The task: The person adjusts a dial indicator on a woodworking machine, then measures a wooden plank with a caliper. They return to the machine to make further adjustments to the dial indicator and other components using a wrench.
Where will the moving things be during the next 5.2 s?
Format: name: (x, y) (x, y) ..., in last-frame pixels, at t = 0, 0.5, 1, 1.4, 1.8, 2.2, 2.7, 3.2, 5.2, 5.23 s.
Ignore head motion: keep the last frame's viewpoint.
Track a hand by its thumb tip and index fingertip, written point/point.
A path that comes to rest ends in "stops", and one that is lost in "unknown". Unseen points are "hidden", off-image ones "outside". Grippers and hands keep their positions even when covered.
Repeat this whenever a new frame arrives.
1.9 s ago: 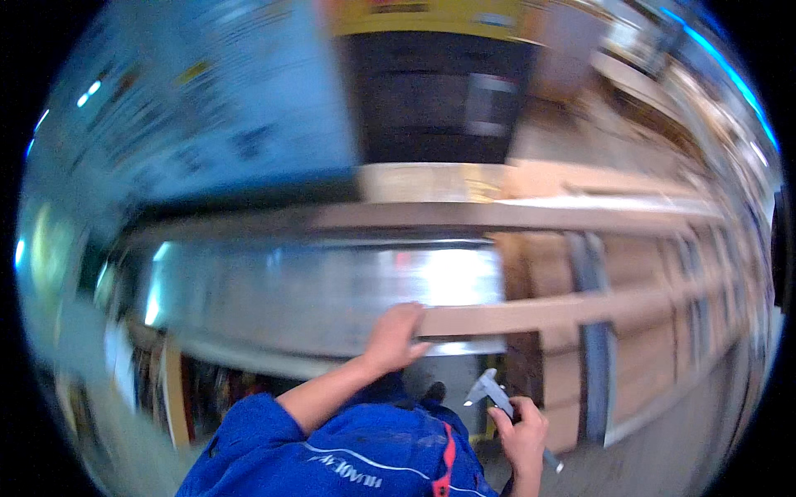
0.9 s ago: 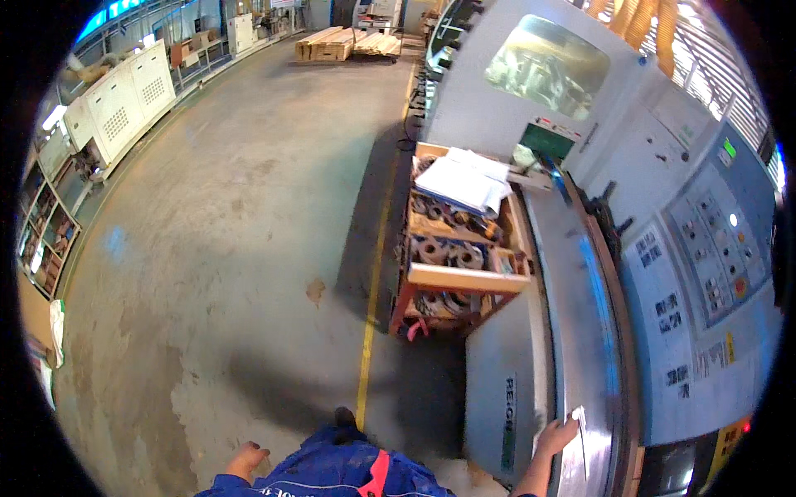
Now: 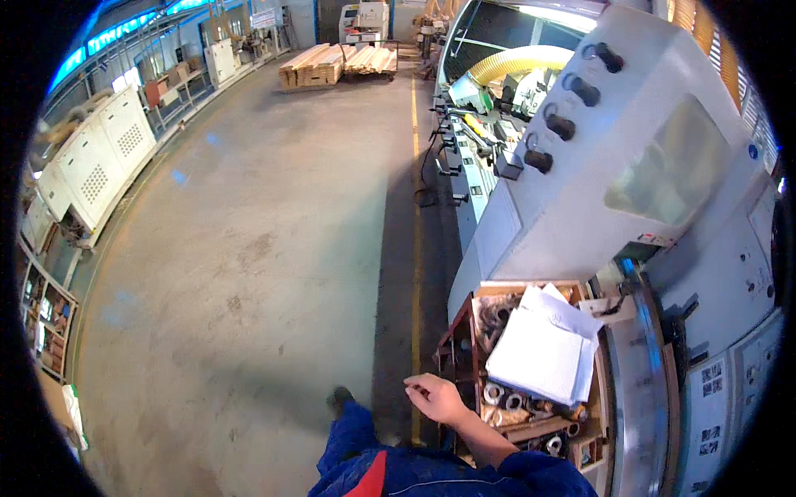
dial indicator on magnetic base: (504, 159) (504, 159) (504, 159) (504, 159) (504, 159) (502, 166) (500, 173) (477, 128) (545, 105) (547, 105)
left hand: (286, 482)/(275, 477) (262, 274)/(254, 271) (304, 212)/(302, 212) (343, 173)/(342, 173) (424, 132)/(426, 134) (472, 167)/(486, 189) (499, 180)/(505, 191) (473, 130)/(475, 136) (543, 101)/(557, 102) (545, 101)/(559, 102)
right hand: (410, 390)/(409, 381) (409, 251)/(412, 246) (422, 179)/(425, 179) (458, 166)/(462, 168) (478, 187)/(484, 184) (495, 189)/(509, 164) (498, 187)/(501, 171) (475, 142)/(495, 130) (556, 100)/(552, 106) (558, 100)/(555, 105)

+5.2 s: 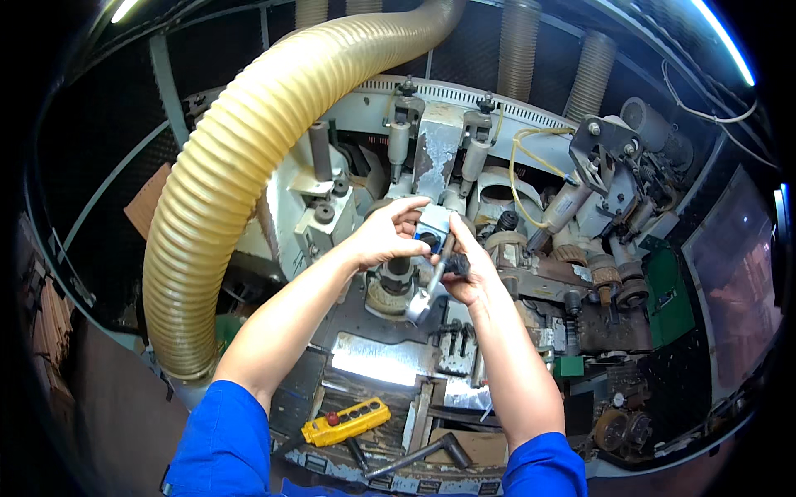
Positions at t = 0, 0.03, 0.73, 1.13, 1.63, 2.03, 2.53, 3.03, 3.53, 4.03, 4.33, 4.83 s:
dial indicator on magnetic base: (432, 253) (430, 243) (416, 191) (415, 188) (417, 189) stops
left hand: (426, 252)/(428, 202) (424, 244)/(426, 195) (418, 184)/(410, 161) (418, 181)/(407, 162) (416, 181)/(397, 175) (417, 180)/(400, 182) (418, 177)/(403, 185) (413, 170)/(412, 185) (417, 160)/(419, 172) (400, 170)/(398, 180) (411, 178)/(399, 178) (422, 156)/(423, 172)
right hand: (455, 216)/(436, 229) (454, 209)/(435, 220) (433, 160)/(422, 170) (430, 158)/(420, 169) (429, 160)/(422, 171) (427, 160)/(420, 169) (428, 160)/(419, 169) (429, 160)/(417, 171) (431, 160)/(421, 173) (442, 167)/(429, 183) (433, 177)/(431, 184) (423, 196)/(421, 215)

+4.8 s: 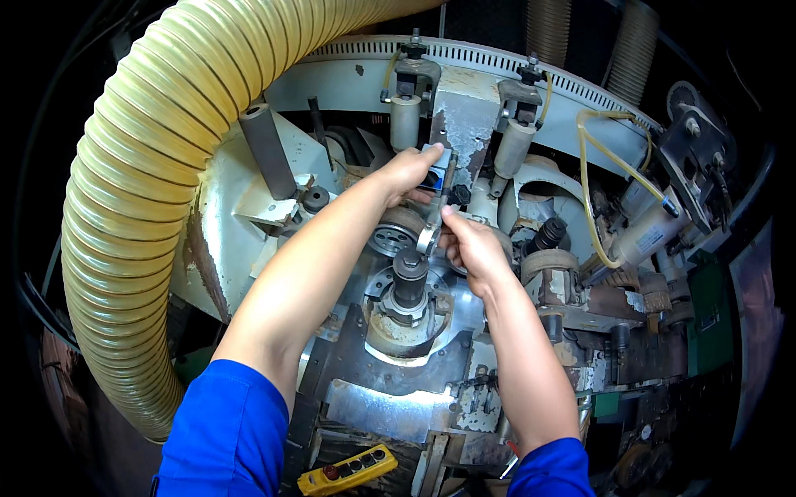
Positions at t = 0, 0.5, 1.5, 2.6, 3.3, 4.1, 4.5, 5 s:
left hand: (442, 144)/(443, 165) (443, 145)/(447, 170) (428, 203)/(435, 205) (423, 209)/(430, 220) (419, 210)/(427, 218) (421, 214)/(421, 218) stops
right hand: (445, 206)/(440, 232) (445, 208)/(436, 230) (443, 175)/(463, 197) (447, 197)/(454, 178) (444, 178)/(453, 169) (443, 180)/(442, 180) (443, 181)/(443, 182) (443, 192)/(455, 186)

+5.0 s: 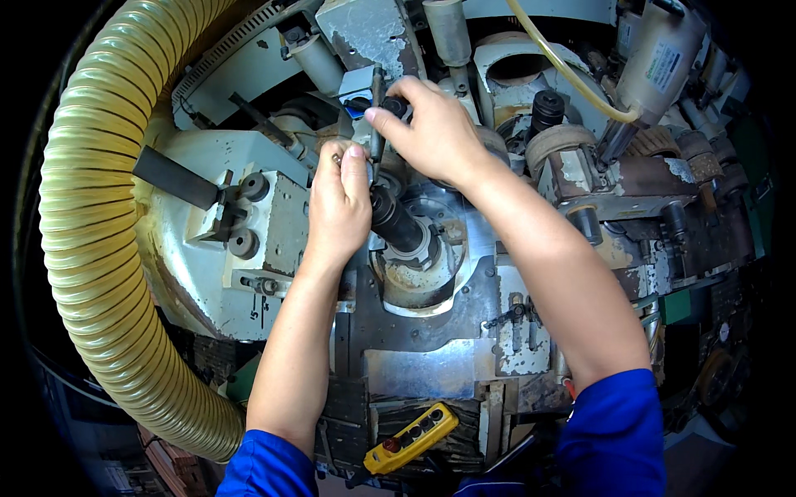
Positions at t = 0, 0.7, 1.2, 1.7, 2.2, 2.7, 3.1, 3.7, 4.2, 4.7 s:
dial indicator on magnetic base: (369, 122) (374, 118) (370, 121) (362, 118) (365, 111) (368, 103) (368, 103) (365, 104) (366, 101) (372, 127)
left hand: (355, 147)/(362, 154) (357, 146)/(365, 155) (354, 146)/(367, 156) (350, 151)/(362, 157) (350, 143)/(372, 155) (363, 138)/(381, 127) (359, 139)/(382, 126) (369, 140)/(380, 154) (368, 143)/(381, 150) (340, 159)/(356, 147)
right hand: (377, 113)/(395, 100) (373, 104)/(407, 114) (376, 96)/(402, 113) (374, 96)/(401, 114) (368, 105)/(408, 121) (366, 98)/(387, 102) (369, 106)/(392, 103) (362, 110)/(379, 110) (365, 114)/(383, 105) (537, 208)/(540, 180)

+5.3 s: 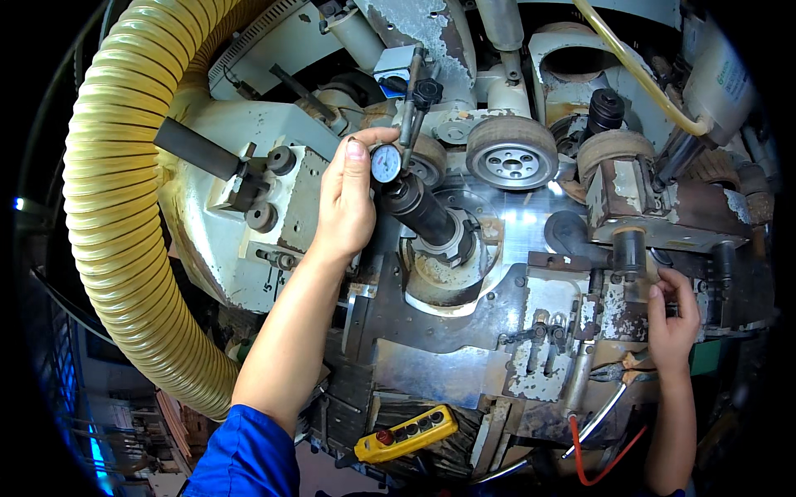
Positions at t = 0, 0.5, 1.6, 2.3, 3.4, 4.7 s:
left hand: (354, 140)/(392, 136) (360, 135)/(384, 145) (373, 139)/(388, 143) (356, 141)/(363, 138) (353, 138)/(362, 135) (360, 143)/(358, 128)
right hand: (655, 289)/(661, 271) (636, 290)/(643, 269) (636, 288)/(643, 268) (635, 287)/(642, 268) (635, 288)/(642, 269) (441, 105)/(419, 109)

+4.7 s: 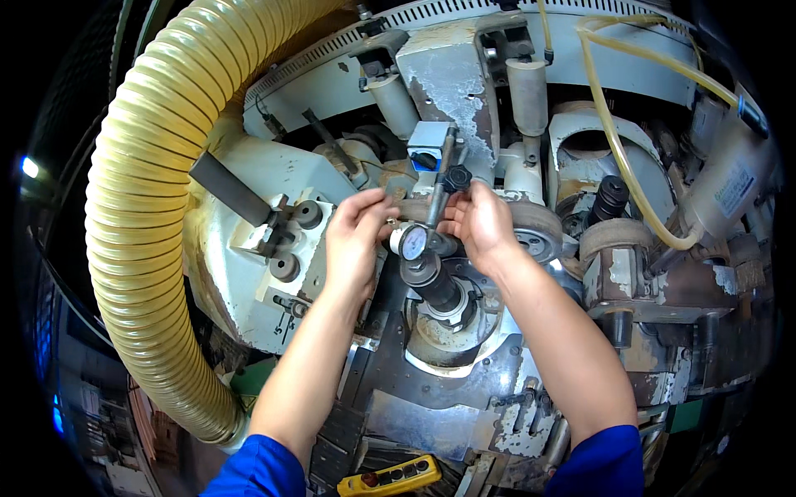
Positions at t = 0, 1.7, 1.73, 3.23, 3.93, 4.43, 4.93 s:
left hand: (385, 208)/(384, 192) (424, 151)/(413, 169) (422, 149)/(414, 170) (412, 248)/(390, 195) (417, 266)/(369, 197) (371, 224)/(382, 206) (387, 227)/(397, 206)
right hand: (464, 181)/(442, 181) (457, 125)/(430, 150) (456, 125)/(430, 151) (456, 129)/(427, 158) (454, 129)/(425, 155) (459, 128)/(422, 150) (448, 130)/(422, 152)

